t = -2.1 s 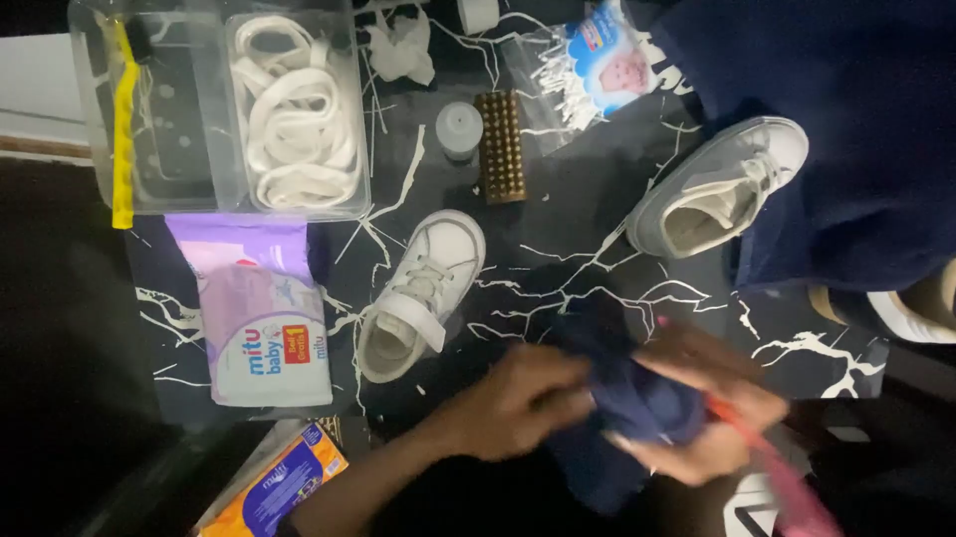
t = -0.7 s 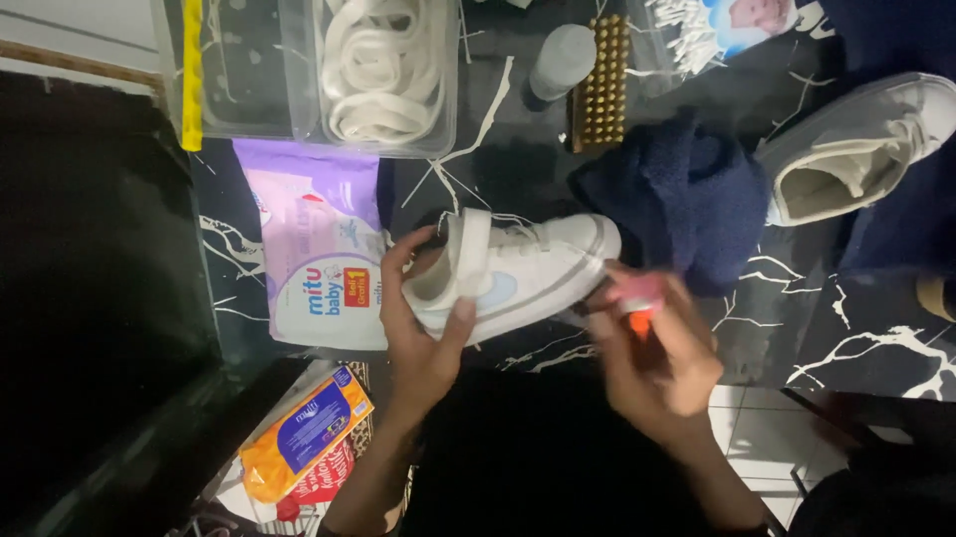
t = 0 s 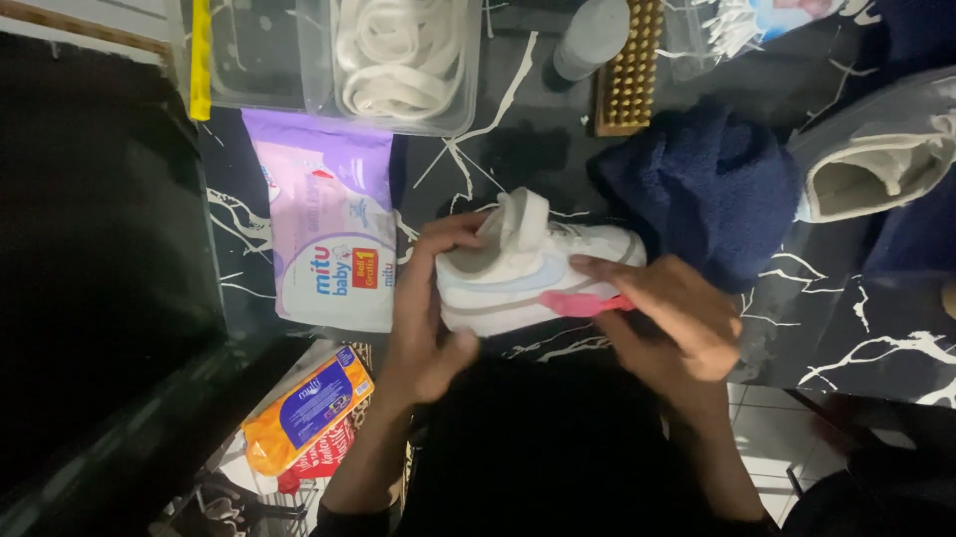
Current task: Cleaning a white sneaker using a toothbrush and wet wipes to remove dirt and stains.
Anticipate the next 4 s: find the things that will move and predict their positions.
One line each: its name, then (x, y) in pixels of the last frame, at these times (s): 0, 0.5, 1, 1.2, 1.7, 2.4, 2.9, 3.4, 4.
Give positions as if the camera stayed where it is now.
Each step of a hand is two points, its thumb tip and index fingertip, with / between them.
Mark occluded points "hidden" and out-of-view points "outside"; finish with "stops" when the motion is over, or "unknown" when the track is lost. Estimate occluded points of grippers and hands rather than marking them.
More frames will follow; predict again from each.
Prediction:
white sneaker with velcro strap: (530, 273) (545, 281) (529, 273) (531, 275) (532, 276) (539, 257) (561, 249) (551, 228) (556, 233)
pink toothbrush: (624, 303) (652, 345) (610, 376) (636, 321) (626, 325) (723, 282) (649, 372) (880, 467) (706, 354)
small navy cloth: (702, 194) (702, 194) (702, 194) (702, 194) (702, 194) (702, 194) (685, 245) (717, 332) (679, 238)
left hand: (474, 329)/(481, 240) (528, 320)/(489, 283) (512, 316)/(473, 285) (507, 315)/(466, 289) (507, 321)/(471, 292) (521, 313)/(481, 291) (561, 317)/(539, 294) (539, 280)/(492, 278) (535, 286)/(507, 278)
right hand: (590, 289)/(616, 263) (627, 334)/(642, 346) (619, 346)/(600, 324) (610, 322)/(628, 298) (600, 335)/(608, 296) (649, 275)/(752, 212) (595, 314)/(627, 294) (816, 392)/(814, 400) (635, 310)/(695, 290)

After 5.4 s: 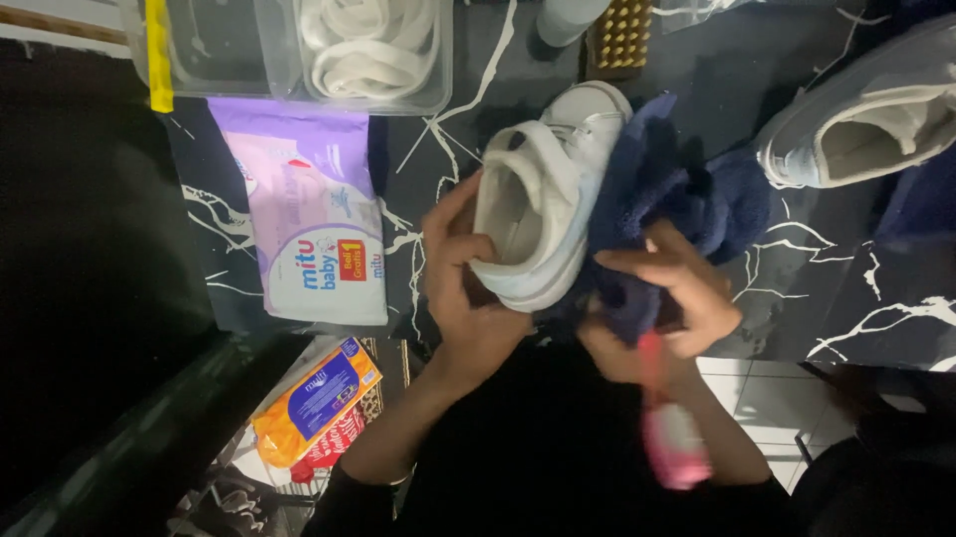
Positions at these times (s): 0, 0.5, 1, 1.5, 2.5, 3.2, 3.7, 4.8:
white sneaker with velcro strap: (550, 197) (538, 191) (569, 195) (591, 193) (640, 192) (635, 193) (629, 187) (558, 191)
pink toothbrush: (654, 380) (713, 306) (666, 313) (736, 278) (777, 268) (848, 295) (823, 284) (822, 275)
small navy cloth: (665, 216) (672, 213) (736, 204) stops
left hand: (524, 258)/(499, 260) (541, 252)/(480, 250) (577, 299)/(512, 266) (584, 257)/(550, 258) (633, 253)/(591, 249) (604, 282)/(558, 226) (600, 293)/(548, 229) (559, 294)/(513, 282)
right hand: (620, 333)/(603, 262) (619, 291)/(633, 243) (549, 315)/(629, 230) (620, 275)/(645, 216) (691, 260)/(705, 216) (762, 259)/(771, 240) (741, 252)/(750, 223) (730, 275)/(805, 215)

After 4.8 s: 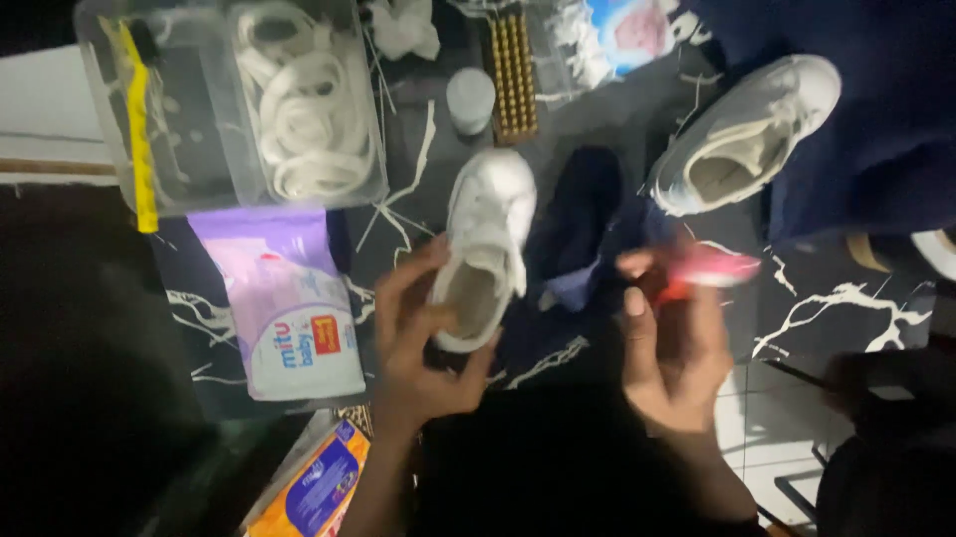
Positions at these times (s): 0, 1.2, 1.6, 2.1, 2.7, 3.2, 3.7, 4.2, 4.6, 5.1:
white sneaker with velcro strap: (482, 246) (505, 288) (501, 289) (508, 288) (507, 305) (488, 289) (489, 268) (493, 284) stops
pink toothbrush: (687, 280) (490, 148) (484, 156) (488, 182) (202, 109) (158, 187) stops
purple baby wipes pack: (281, 306) (281, 306) (281, 306) (281, 306) (281, 306) (281, 306) (280, 291) (311, 312) (324, 313) (340, 329)
left hand: (498, 331)/(459, 327) (504, 337)/(469, 257) (507, 342)/(469, 256) (494, 342)/(462, 260) (484, 356)/(458, 296) (462, 381)/(439, 291) (333, 289)/(307, 296) (287, 330)/(256, 304) (302, 336)/(277, 311) (291, 329)/(274, 276)
right hand: (631, 293)/(669, 236) (638, 119)/(624, 113) (589, 200)/(554, 174) (563, 228)/(531, 183) (214, 170)/(157, 152) (410, 287)/(363, 289) (425, 301)/(412, 301) (348, 371)/(320, 342) (338, 325)/(322, 309) (353, 294)/(293, 260)

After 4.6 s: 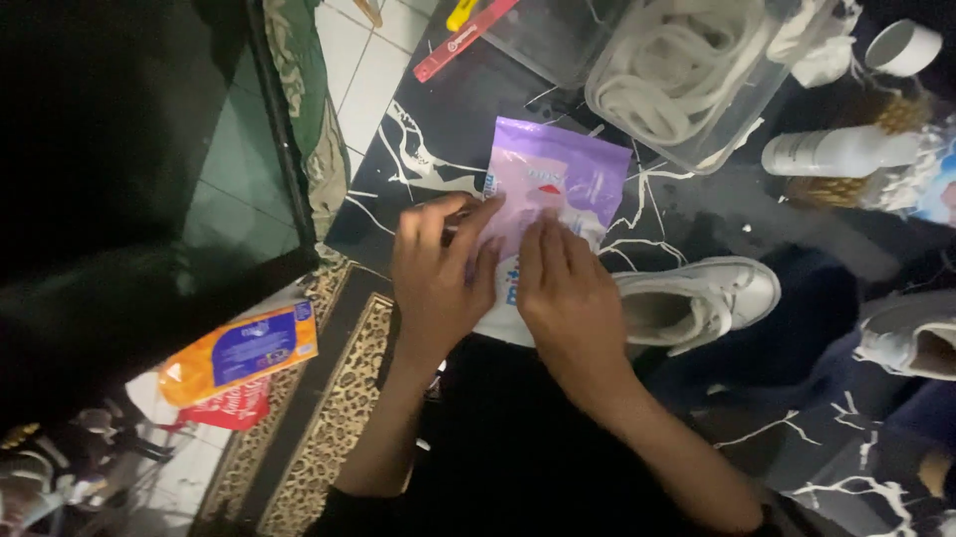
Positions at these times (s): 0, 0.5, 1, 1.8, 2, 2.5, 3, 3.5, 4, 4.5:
purple baby wipes pack: (541, 231) (538, 253) (533, 236) (532, 235) (530, 239) (529, 246) (537, 260) (522, 229) (525, 227) (515, 205)
left hand: (503, 236)/(503, 199) (497, 224)/(533, 168) (523, 215)/(541, 163) (524, 265)/(541, 181) (532, 261)/(539, 190) (552, 304)/(538, 211) (548, 336)/(542, 209) (534, 285)/(515, 201) (532, 274)/(512, 194) (529, 262)/(496, 173)
right hand: (533, 248)/(532, 224) (547, 227)/(535, 162) (521, 293)/(495, 268) (534, 244)/(524, 219) (542, 244)/(537, 214) (583, 255)/(537, 249) (584, 266)/(522, 256) (539, 232)/(507, 224) (520, 235)/(513, 221) (521, 248)/(479, 213)

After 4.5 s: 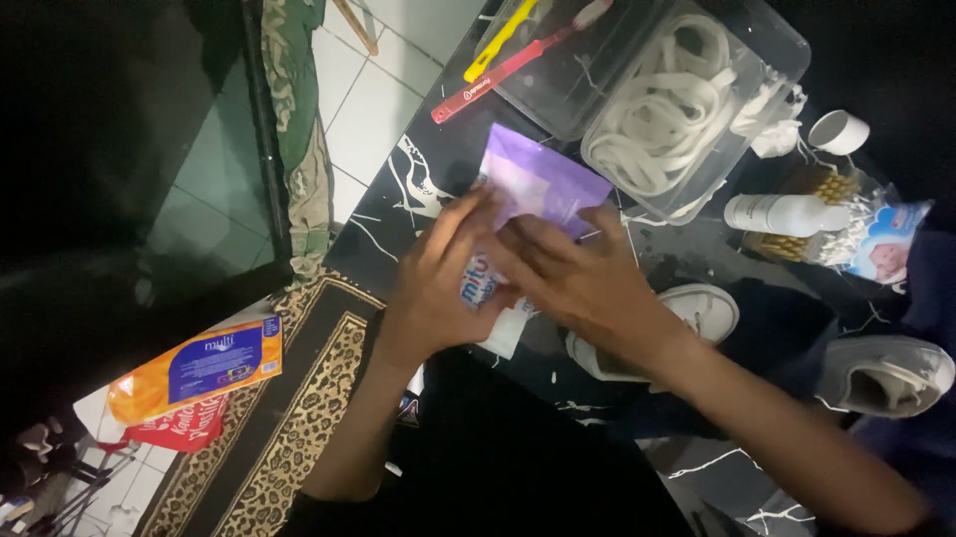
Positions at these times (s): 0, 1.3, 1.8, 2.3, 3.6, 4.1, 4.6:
purple baby wipes pack: (520, 239) (508, 272) (524, 296) (519, 298) (507, 305) (511, 297) (519, 290)
left hand: (527, 291)/(504, 208) (492, 294)/(507, 295) (521, 344)/(526, 279) (510, 353)/(519, 279) (495, 338)/(491, 302) (508, 329)/(494, 290) (509, 332)/(505, 273)
right hand: (520, 278)/(486, 243) (559, 333)/(526, 285) (533, 333)/(526, 322) (540, 330)/(535, 317) (501, 329)/(499, 320) (492, 295)/(495, 283) (530, 297)/(528, 307)

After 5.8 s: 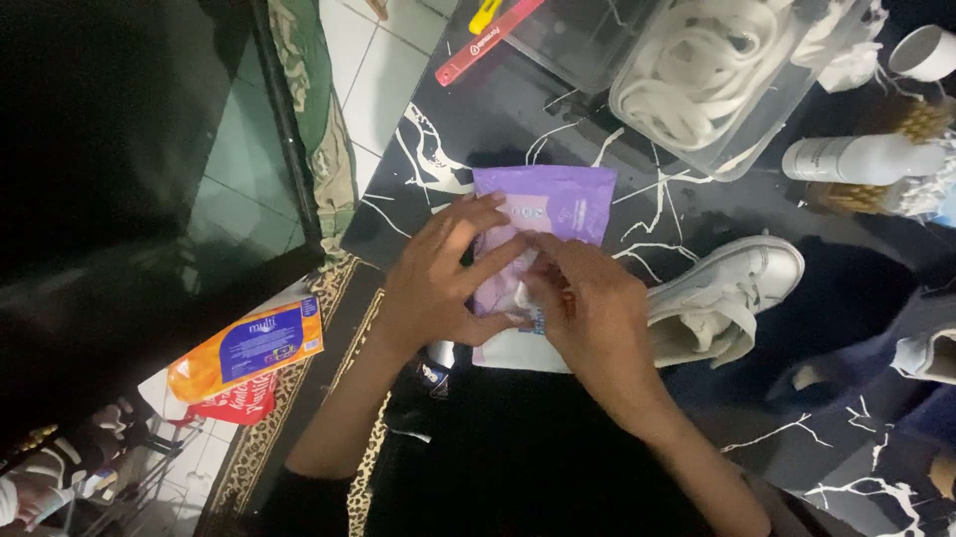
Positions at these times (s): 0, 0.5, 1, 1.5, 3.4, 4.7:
purple baby wipes pack: (536, 265) (536, 268) (537, 265) (542, 266) (538, 267) (554, 248)
white wet wipe: hidden hidden (524, 264) (531, 268) (807, 368) (831, 342)
left hand: (537, 314)/(532, 242) (537, 322)/(523, 236) (546, 327)/(528, 232) (545, 324)/(537, 237) (533, 268)/(520, 263) (528, 242)/(507, 233)
right hand: (531, 278)/(533, 243) (538, 274)/(522, 243) (524, 275)/(524, 238) (528, 267)/(522, 263) (876, 427)/(819, 464) (869, 378)/(856, 322)

